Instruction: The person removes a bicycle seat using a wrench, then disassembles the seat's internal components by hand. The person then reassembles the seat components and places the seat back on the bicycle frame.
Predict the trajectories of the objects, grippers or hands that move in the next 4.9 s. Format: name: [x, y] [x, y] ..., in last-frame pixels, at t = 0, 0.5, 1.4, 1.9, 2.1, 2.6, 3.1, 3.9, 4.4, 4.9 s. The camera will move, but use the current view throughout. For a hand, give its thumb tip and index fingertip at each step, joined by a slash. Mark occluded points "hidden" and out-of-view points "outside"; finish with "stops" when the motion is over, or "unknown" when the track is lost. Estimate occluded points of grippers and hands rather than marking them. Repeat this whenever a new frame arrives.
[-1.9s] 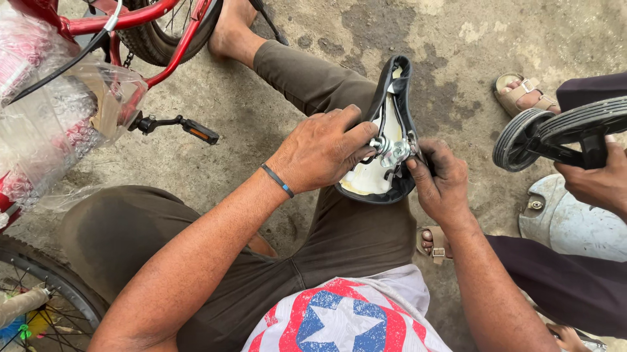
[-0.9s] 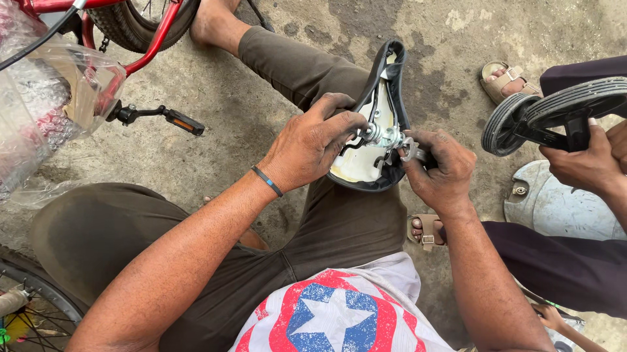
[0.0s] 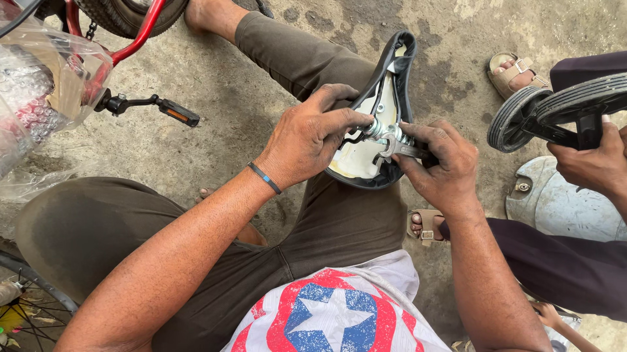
black bicycle saddle: [375, 122] [379, 123] [376, 122] [370, 128] [370, 138] [369, 138] [367, 120] [385, 142] [384, 158] [379, 116]
silver combination wrench: [408, 150] [418, 158] [467, 143] [394, 95] [407, 117] [382, 73] [408, 135] [407, 159] [451, 133] [415, 135]
silver seat clamp with bolt: [380, 130] [383, 143] [376, 136] [322, 79] [300, 100] [330, 116] [324, 112] [344, 126] [341, 131] [324, 106]
silver bolt with washer: [400, 135] [414, 144] [441, 161] hidden hidden hidden hidden hidden hidden hidden
left hand: [349, 133]/[370, 119] [371, 157]/[378, 123] [372, 150]/[379, 111] [335, 82]/[325, 69] [323, 83]/[311, 93] [326, 84]/[346, 89] [322, 90]/[331, 87] [341, 100]/[357, 106] [334, 97]/[358, 109] [316, 73]/[340, 86]
right hand: [394, 155]/[406, 131] [400, 164]/[411, 145] [469, 139]/[460, 140] [382, 121]/[396, 99] [388, 125]/[407, 109] [385, 95]/[389, 95] [373, 155]/[376, 110] [390, 171]/[395, 145] [404, 147]/[414, 136] [395, 140]/[405, 118]

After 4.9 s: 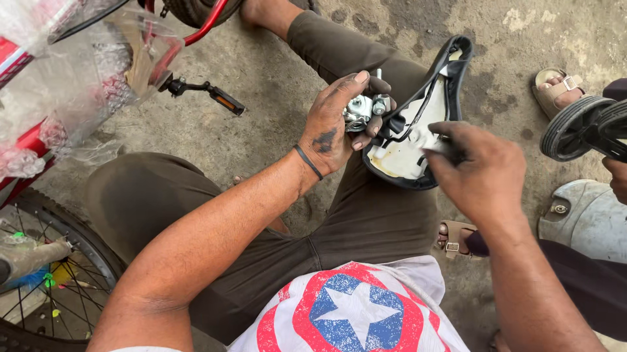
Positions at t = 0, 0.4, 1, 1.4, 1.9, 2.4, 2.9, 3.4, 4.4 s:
black bicycle saddle: [416, 122] [409, 120] [405, 116] [404, 113] [389, 121] [314, 126] [292, 99] [195, 90] [284, 153]
silver combination wrench: [446, 147] [469, 151] [484, 172] [483, 111] [429, 143] [404, 141] [421, 152] [421, 152] hidden
silver seat clamp with bolt: [362, 109] [352, 107] [346, 110] [345, 108] [315, 125] [285, 133] [256, 140] [211, 173] hidden
left hand: [359, 75]/[380, 90] [353, 79]/[370, 88] [346, 81]/[364, 89] [345, 80]/[357, 89] [331, 107]/[339, 102] [300, 144]/[306, 135] [267, 121]/[271, 116] [206, 121]/[208, 124] [260, 165]/[249, 161]
right hand: [429, 148]/[442, 127] [434, 154]/[439, 135] [444, 142]/[466, 133] [448, 110]/[468, 95] [416, 148]/[426, 118] [407, 145]/[408, 146] [380, 164]/[383, 160] [408, 211]/[412, 210] [473, 106]/[474, 95]

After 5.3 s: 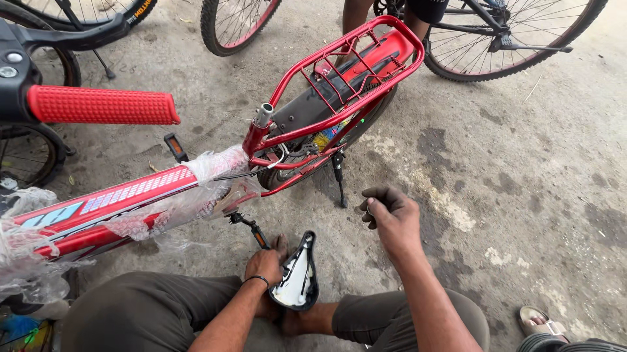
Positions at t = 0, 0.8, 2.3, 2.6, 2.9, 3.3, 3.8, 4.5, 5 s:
black bicycle saddle: [297, 277] [296, 271] [294, 227] [290, 224] stops
silver seat clamp with bolt: hidden [312, 237] [278, 215] [279, 225] [282, 230] [276, 227] [274, 226] stops
triangular metal clamp plate: hidden hidden [331, 228] [335, 229] [327, 227] [317, 224] stops
left hand: [276, 271]/[275, 267] [321, 235]/[317, 236] [281, 220]/[279, 213] [281, 226]/[280, 221] [283, 230]/[280, 227] [278, 228]/[273, 224] [274, 229]/[275, 223] [272, 220]/[275, 219] [267, 215]/[269, 218]
right hand: [371, 204]/[365, 198] [362, 219]/[363, 224] [320, 209]/[321, 217] [326, 215]/[327, 218] [327, 226]/[329, 221] [331, 219]/[335, 213] [325, 217]/[327, 209] [314, 200]/[316, 201] [316, 229]/[321, 218]

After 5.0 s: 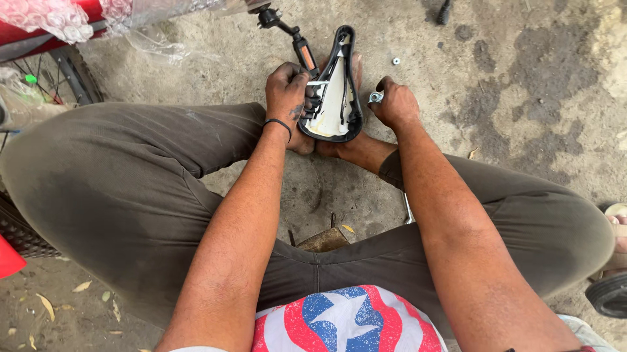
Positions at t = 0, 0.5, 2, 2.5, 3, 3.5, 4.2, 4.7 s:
silver seat clamp with bolt: [313, 85] [318, 83] hidden hidden hidden [329, 97] stops
triangular metal clamp plate: [375, 97] hidden hidden hidden [342, 82] [337, 98] [338, 102] hidden
left hand: [307, 71]/[309, 77] [313, 76]/[309, 76] [332, 106]/[329, 99] [332, 92]/[328, 97] [325, 99]/[321, 96] [324, 105]/[320, 91] [332, 105]/[322, 96] [329, 106]/[321, 97]
right hand: [372, 103]/[385, 87] [380, 96]/[384, 83] [336, 96]/[328, 81] [335, 97]/[327, 78] [339, 105]/[331, 75] [336, 107]/[334, 83] [335, 114]/[337, 93] [401, 59]/[408, 53]

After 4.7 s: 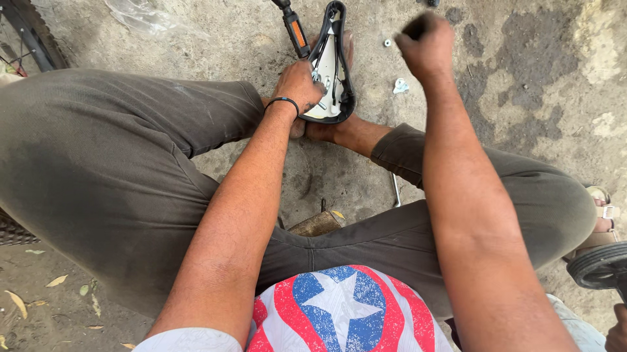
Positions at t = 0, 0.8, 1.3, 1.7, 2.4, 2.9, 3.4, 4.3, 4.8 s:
triangular metal clamp plate: [400, 86] [391, 69] [386, 56] [359, 49] [324, 82] [324, 84] [321, 79] hidden hidden
right hand: [394, 44]/[402, 38] [402, 82]/[412, 66] [384, 61]/[391, 59] [365, 50]/[362, 38] [329, 93]/[327, 69] [329, 95]/[331, 72] [328, 87]/[326, 66] [336, 85]/[339, 75] [324, 118]/[320, 103]

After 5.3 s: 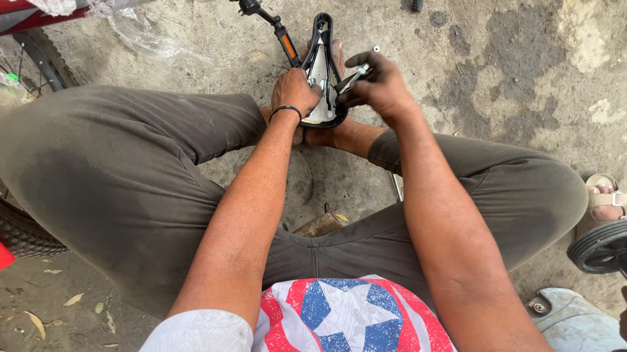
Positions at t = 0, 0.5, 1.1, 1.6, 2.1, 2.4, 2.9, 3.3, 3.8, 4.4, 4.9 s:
silver bolt with washer: [353, 78] [344, 87] [339, 88] [332, 89] [330, 86] [331, 89] stops
right hand: [353, 85]/[351, 61] [346, 91]/[346, 79] [344, 94]/[347, 83] [343, 93]/[348, 85] [342, 90]/[345, 86] [347, 91]/[347, 85] [349, 90]/[348, 85] [343, 89]/[346, 82] [340, 86]/[339, 82] [338, 94]/[336, 83] [335, 94]/[336, 83]

